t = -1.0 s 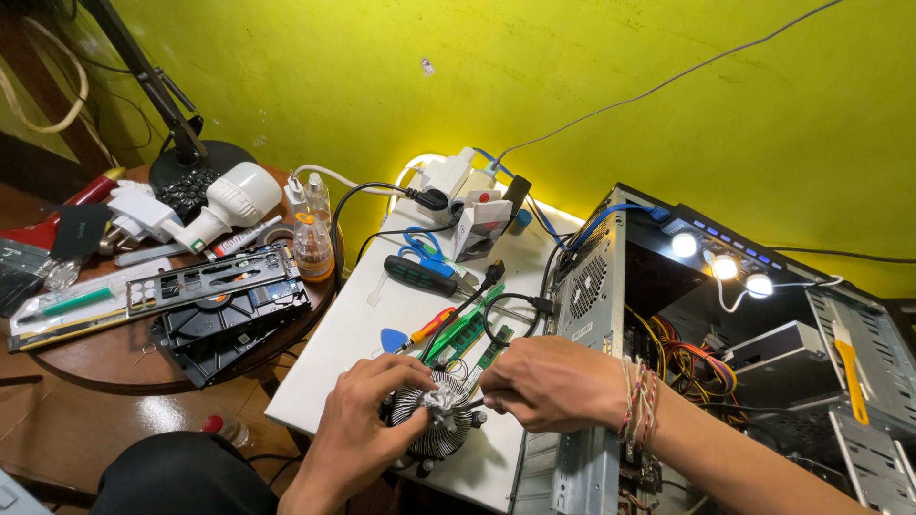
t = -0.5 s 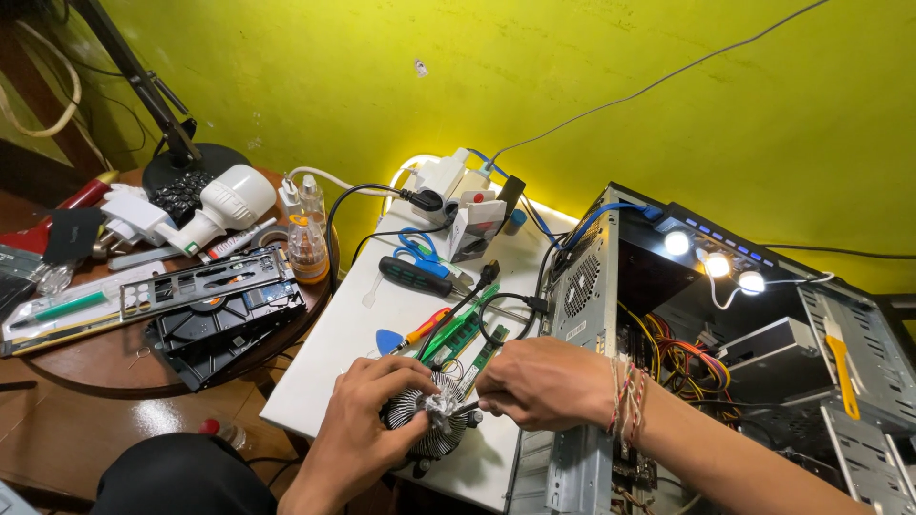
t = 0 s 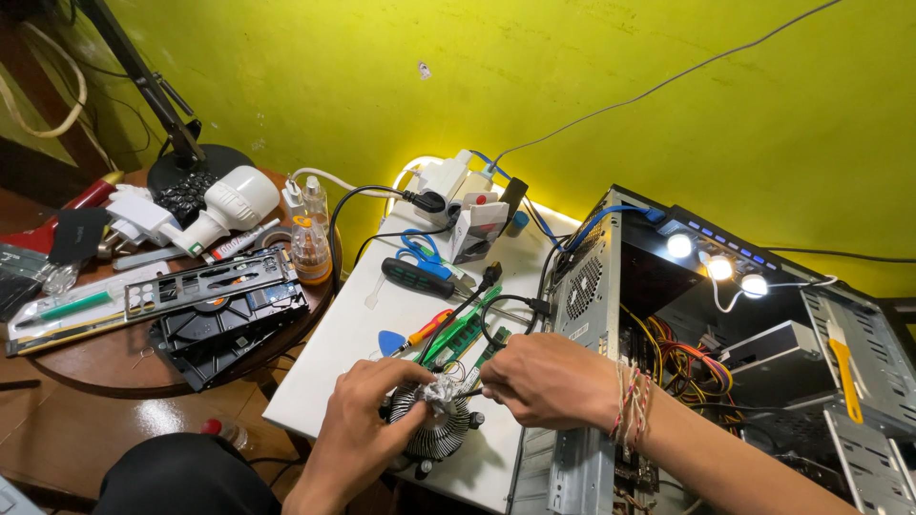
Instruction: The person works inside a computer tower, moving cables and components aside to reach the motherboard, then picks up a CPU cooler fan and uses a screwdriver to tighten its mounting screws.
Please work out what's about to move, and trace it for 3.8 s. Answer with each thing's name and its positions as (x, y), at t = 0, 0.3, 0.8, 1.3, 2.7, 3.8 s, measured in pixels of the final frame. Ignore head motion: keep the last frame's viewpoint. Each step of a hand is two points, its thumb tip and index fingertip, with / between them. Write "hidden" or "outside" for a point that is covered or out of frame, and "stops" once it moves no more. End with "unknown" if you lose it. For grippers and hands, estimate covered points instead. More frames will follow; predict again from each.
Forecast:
crumpled white tissue: (441, 391) (440, 396) (431, 407) (442, 406) (439, 377) (438, 379)
black tweezers: (469, 395) (467, 393) (474, 366) stops
left hand: (428, 405)/(431, 387) (437, 409)/(442, 386) (429, 421)/(434, 405) (437, 414)/(436, 404) (438, 395)/(436, 371) (434, 403)/(425, 404)
right hand: (487, 384)/(518, 397) (483, 389)/(505, 398) (504, 364)/(536, 381) stops

